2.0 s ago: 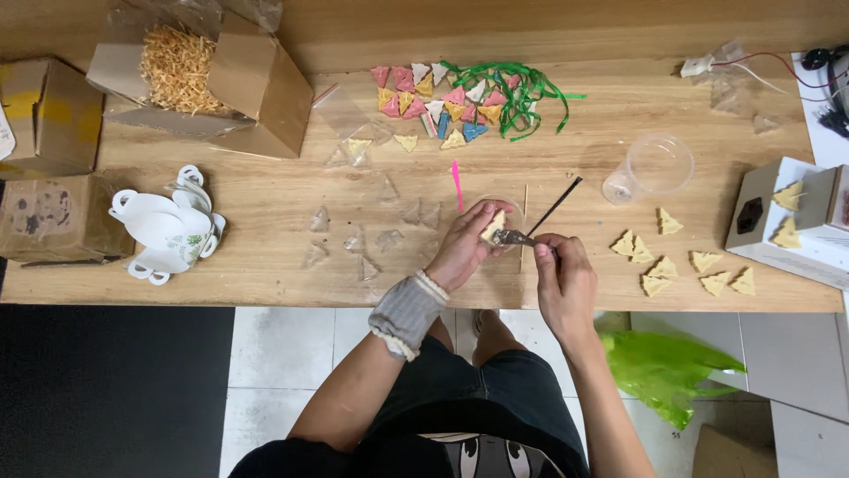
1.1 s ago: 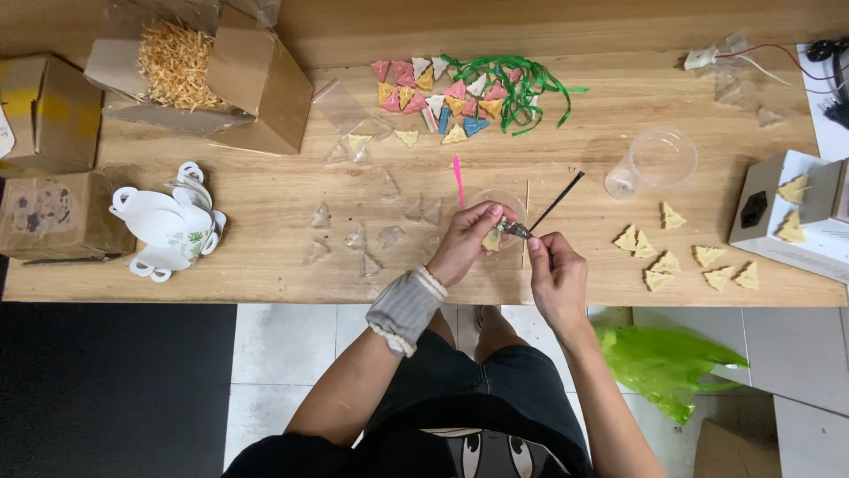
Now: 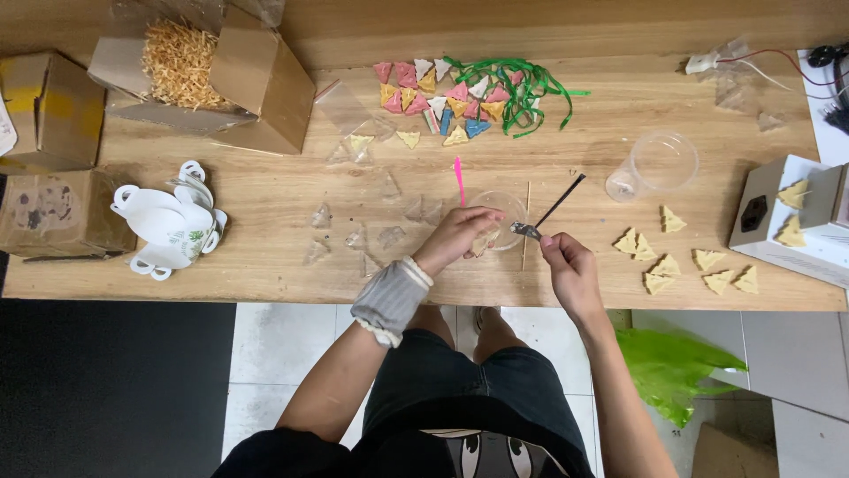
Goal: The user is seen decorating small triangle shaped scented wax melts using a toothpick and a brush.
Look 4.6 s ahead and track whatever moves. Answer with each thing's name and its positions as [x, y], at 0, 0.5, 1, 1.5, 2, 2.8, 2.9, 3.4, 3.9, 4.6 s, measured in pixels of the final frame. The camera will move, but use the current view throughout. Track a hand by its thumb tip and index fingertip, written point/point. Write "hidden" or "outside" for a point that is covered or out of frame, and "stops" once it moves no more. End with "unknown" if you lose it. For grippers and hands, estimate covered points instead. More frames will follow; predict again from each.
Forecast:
pale yellow triangular wax melt: [483, 242] [492, 224] [496, 214] [489, 215] [501, 230] [512, 242] [505, 244] [477, 253] [458, 259] [462, 264]
small metal scraper tool: [532, 232] [553, 216] [592, 250] [595, 248] stops
thin wooden skewer: [527, 223] [527, 223] [527, 223] [527, 223] [527, 223] [527, 223] [527, 223] [527, 223] [549, 202] hidden
left hand: [492, 217]/[506, 213] [485, 201]/[495, 204] [486, 212]/[484, 209] [475, 204]/[495, 193] [524, 235]/[524, 221] [548, 239]/[543, 228] [515, 218]/[507, 215] [486, 285]/[466, 279] [474, 260]/[465, 243] [407, 193]/[433, 180]
right hand: [548, 239]/[549, 258] [553, 237]/[553, 242] [586, 261]/[596, 253] [561, 253]/[565, 250] [576, 254]/[567, 255] [610, 275]/[601, 277] [628, 273]/[617, 279] [524, 261]/[533, 258] [539, 256]/[554, 249] [576, 309]/[584, 278]

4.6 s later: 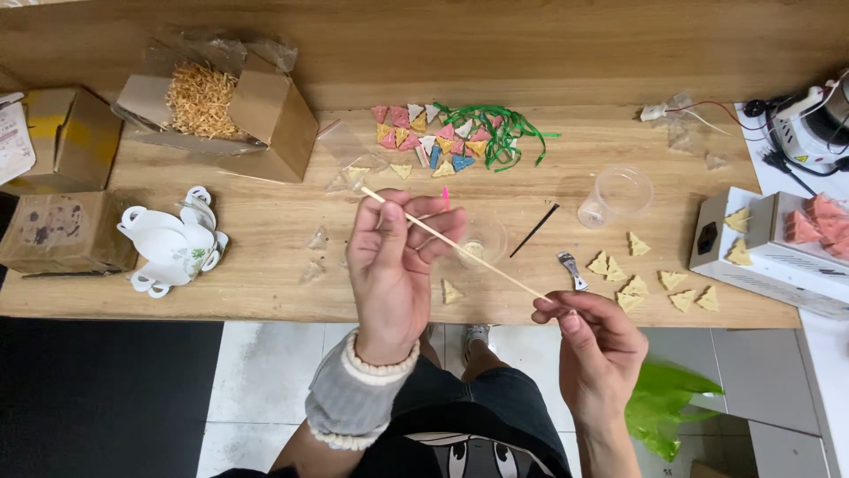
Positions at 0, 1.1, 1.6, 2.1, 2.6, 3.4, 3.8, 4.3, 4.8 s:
pale yellow triangular wax melt: [451, 292] [451, 292] [451, 292] [451, 292] [451, 292] [468, 273] [492, 259] stops
thin wooden skewer: [458, 247] [452, 277] [441, 264] [510, 248] [550, 252] [557, 239] stops
left hand: [407, 211]/[428, 202] [392, 233]/[405, 222] [377, 224]/[392, 215] [475, 223]/[492, 223] [446, 301]/[434, 268] [476, 289]/[471, 240] [486, 261]/[489, 228] [484, 267]/[479, 215] [495, 271]/[483, 225]
right hand: [551, 319]/[557, 292] [564, 330]/[567, 319] [555, 333]/[553, 324] [545, 281]/[560, 247] [551, 278]/[553, 272] [503, 265]/[498, 255] stops

